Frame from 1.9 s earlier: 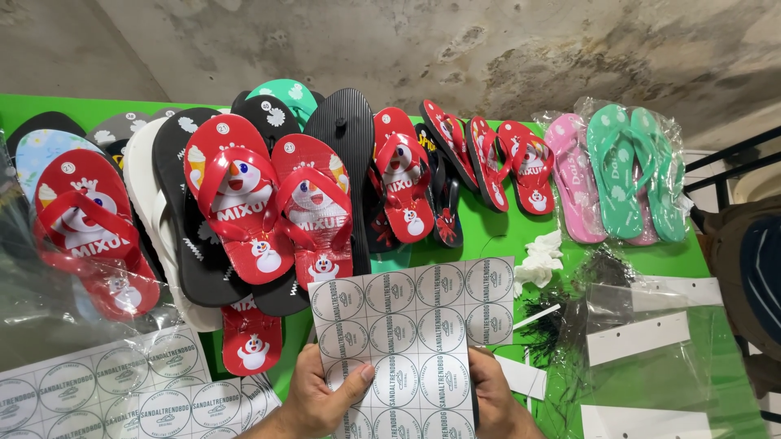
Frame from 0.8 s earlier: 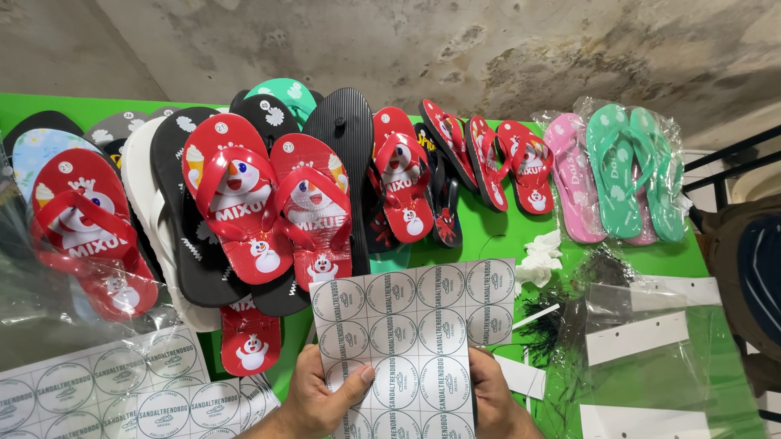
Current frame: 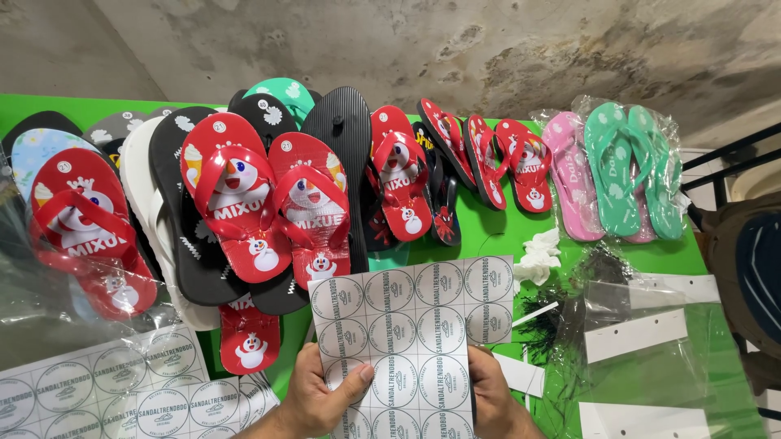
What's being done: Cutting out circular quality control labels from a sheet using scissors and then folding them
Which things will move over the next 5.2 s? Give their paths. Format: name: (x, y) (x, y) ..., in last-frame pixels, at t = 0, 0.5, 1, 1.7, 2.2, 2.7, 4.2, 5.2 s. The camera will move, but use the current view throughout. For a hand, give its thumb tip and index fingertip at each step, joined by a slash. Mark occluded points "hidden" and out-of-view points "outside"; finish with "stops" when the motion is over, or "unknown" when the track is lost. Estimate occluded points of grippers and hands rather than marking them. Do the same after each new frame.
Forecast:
left hand: (369, 365)/(379, 346) (370, 367)/(379, 351) (369, 367)/(375, 351) (370, 367)/(380, 351) (370, 368)/(376, 350) (369, 369)/(371, 345) (370, 371)/(367, 355) (369, 372)/(359, 364)

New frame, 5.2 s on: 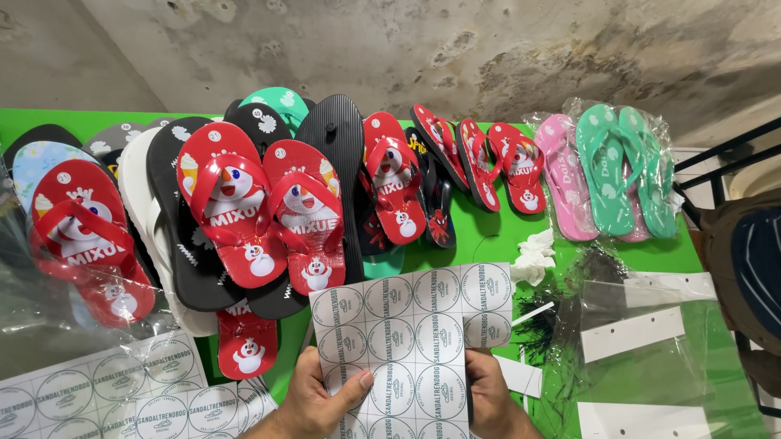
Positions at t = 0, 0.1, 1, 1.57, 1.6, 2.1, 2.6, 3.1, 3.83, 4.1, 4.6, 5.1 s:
sheet of circular labels: (402, 351) (402, 351) (403, 353) (404, 355) (404, 355) (403, 355) (403, 356) (403, 356) (391, 341) (410, 357) (427, 374) (413, 382)
black-handled scissors: hidden hidden (471, 400) (472, 402) (472, 402) (471, 402) (470, 401) (470, 396) (471, 390) (541, 365) (551, 333) (536, 351)
left hand: (367, 375)/(357, 368) (369, 375)/(364, 372) (372, 378)/(345, 396) (373, 379)/(343, 396) (373, 380)/(344, 396) (372, 381)/(348, 395) (370, 381)/(348, 390) (371, 382)/(343, 396) (348, 363)/(342, 362) (353, 385)/(340, 379) (357, 391)/(362, 383) (340, 371)/(323, 369)
right hand: (433, 385)/(426, 368) (432, 387)/(428, 367) (435, 384)/(425, 370) (436, 384)/(427, 372) (436, 385)/(427, 371) (435, 389)/(426, 370) (433, 384)/(427, 376) (438, 388)/(432, 368) (441, 414)/(437, 391) (526, 362)/(516, 356) (574, 328)/(520, 304) (553, 368)/(489, 367)

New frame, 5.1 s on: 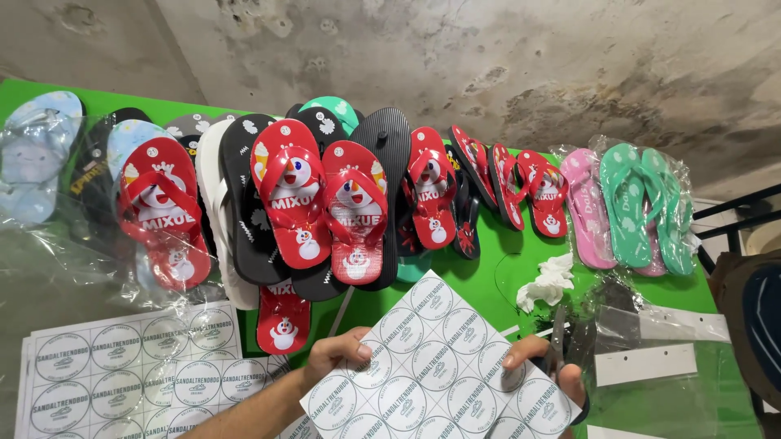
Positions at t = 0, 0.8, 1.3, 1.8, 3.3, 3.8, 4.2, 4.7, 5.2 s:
sheet of circular labels: (437, 372) (390, 336) (404, 320) (394, 305) (365, 264) (362, 258) (366, 256) (367, 255) (372, 260)
black-handled scissors: (558, 352) (509, 358) (513, 381) (498, 369) (496, 360) (472, 374) (431, 404) (437, 397) (438, 394)
left hand: (367, 357)/(349, 355) (340, 418)/(360, 421) outside/(396, 395) (392, 377)/(409, 377) (402, 342)/(392, 351) (399, 338)/(401, 340) (402, 341)/(408, 340) (405, 342)/(411, 330) (412, 344)/(377, 347)
right hand: (573, 368)/(511, 364) (477, 368)/(471, 332) (480, 390)/(473, 341) (467, 373)/(458, 343) (473, 359)/(469, 319) (445, 394)/(450, 358) (414, 433)/(413, 406) (417, 422)/(432, 410) (415, 404)/(425, 394)

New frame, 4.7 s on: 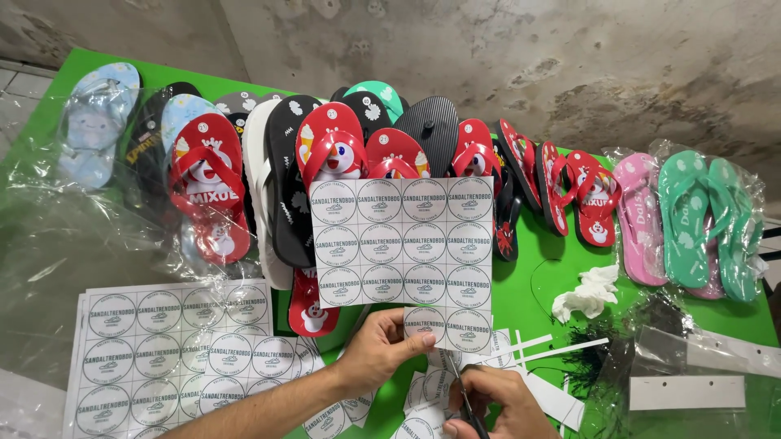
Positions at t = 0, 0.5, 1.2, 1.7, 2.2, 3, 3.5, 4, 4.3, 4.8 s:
black-handled scissors: (465, 400) (465, 396) (468, 385) (468, 383) stops
left hand: (436, 340)/(442, 328) (442, 342)/(406, 341) (452, 343)/(411, 341) (449, 342)/(414, 340) (447, 342)/(433, 336) (442, 335)/(440, 343) (443, 336)/(427, 345) (444, 337)/(425, 347) (444, 338)/(436, 345) (447, 343)/(439, 351)
right hand: (443, 423)/(457, 412) (439, 403)/(451, 394) (443, 392)/(455, 388) (442, 391)/(456, 388) (444, 390)/(458, 393) (446, 391)/(459, 393) stops

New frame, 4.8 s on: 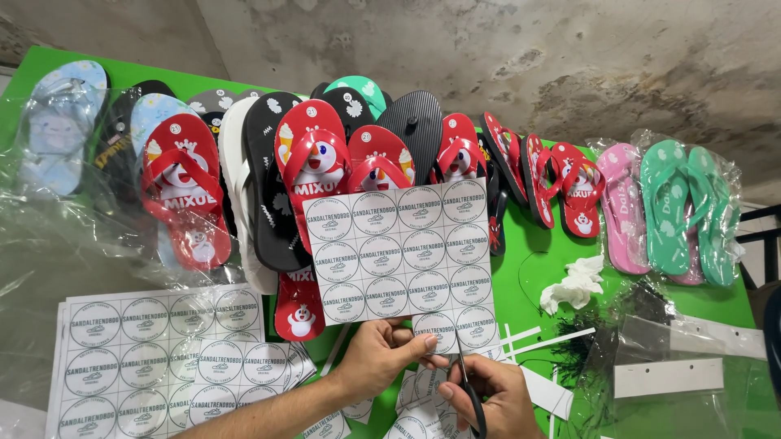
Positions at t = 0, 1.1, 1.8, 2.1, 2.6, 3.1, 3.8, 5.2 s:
right hand: (439, 387)/(455, 392) (439, 386)/(456, 390) (440, 385)/(456, 389) (439, 388)/(454, 387) (439, 390)/(448, 384) (434, 383)/(449, 388) (435, 384)/(437, 372) (432, 383)/(441, 371)

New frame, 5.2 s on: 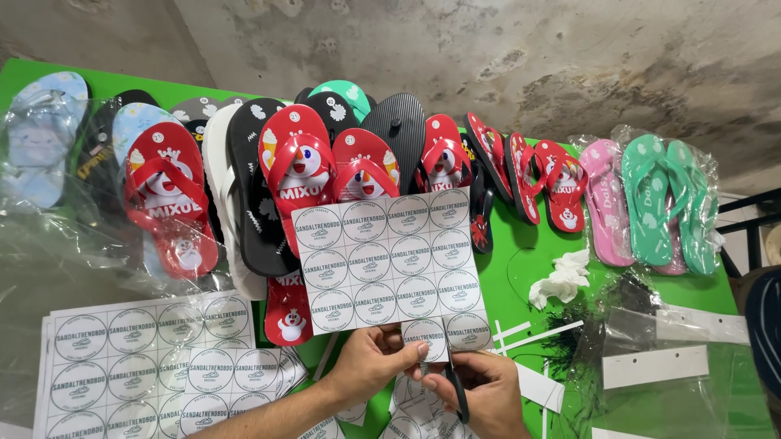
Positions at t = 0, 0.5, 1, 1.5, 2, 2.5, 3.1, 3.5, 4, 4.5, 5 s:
sheet of circular labels: (389, 265) (390, 265) (384, 255) (390, 248) (422, 249) (438, 260) (439, 266) (441, 267) (444, 273) (437, 265) (437, 263)
black-handled scissors: (451, 367) (451, 367) (453, 368) (467, 361) (499, 347) (500, 348) (475, 354) (472, 366) (476, 409) (543, 398) (483, 408)
single cut-out label: (423, 339) (424, 339) (412, 334) (408, 328) (416, 347) (413, 350) (417, 360) (396, 347) stops
left hand: (426, 349)/(424, 352) (427, 349)/(420, 354) (420, 347)/(421, 331) (417, 350)/(421, 312) (424, 352)/(427, 317) (432, 360)/(430, 339) (428, 358)/(422, 333) (416, 347)/(407, 323) (415, 344)/(402, 314) (417, 342)/(406, 326) (418, 341)/(406, 335)
right hand: (423, 382)/(432, 369) (424, 381)/(432, 369) (426, 383)/(435, 372) (440, 367)/(448, 356) (469, 343)/(480, 338) (468, 345)/(479, 331) (443, 363)/(451, 337) (441, 376)/(451, 370) (440, 429)/(448, 401) (526, 427)/(513, 395) (455, 435)/(466, 428)

